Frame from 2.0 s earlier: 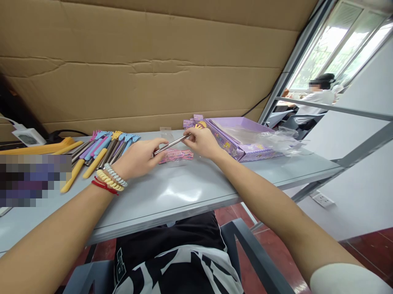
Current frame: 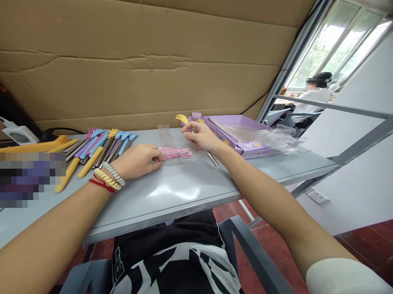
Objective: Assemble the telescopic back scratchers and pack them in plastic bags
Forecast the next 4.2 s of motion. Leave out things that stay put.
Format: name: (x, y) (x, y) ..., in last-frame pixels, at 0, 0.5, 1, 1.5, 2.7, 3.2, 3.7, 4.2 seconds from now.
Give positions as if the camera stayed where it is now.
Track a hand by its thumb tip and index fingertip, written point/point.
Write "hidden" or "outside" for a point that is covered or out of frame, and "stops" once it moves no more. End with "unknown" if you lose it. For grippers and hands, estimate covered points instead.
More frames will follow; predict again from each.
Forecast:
telescopic back scratcher with yellow claw: (196, 140) (186, 147) (186, 143) stops
left hand: (161, 162)/(159, 165) (164, 161)/(161, 161) (163, 161)/(161, 159) (163, 159)/(161, 153) (165, 161)/(165, 150) (165, 162)/(168, 150) stops
right hand: (183, 135)/(184, 133) (176, 168)/(175, 161) (177, 154)/(176, 156) (177, 151)/(176, 153) stops

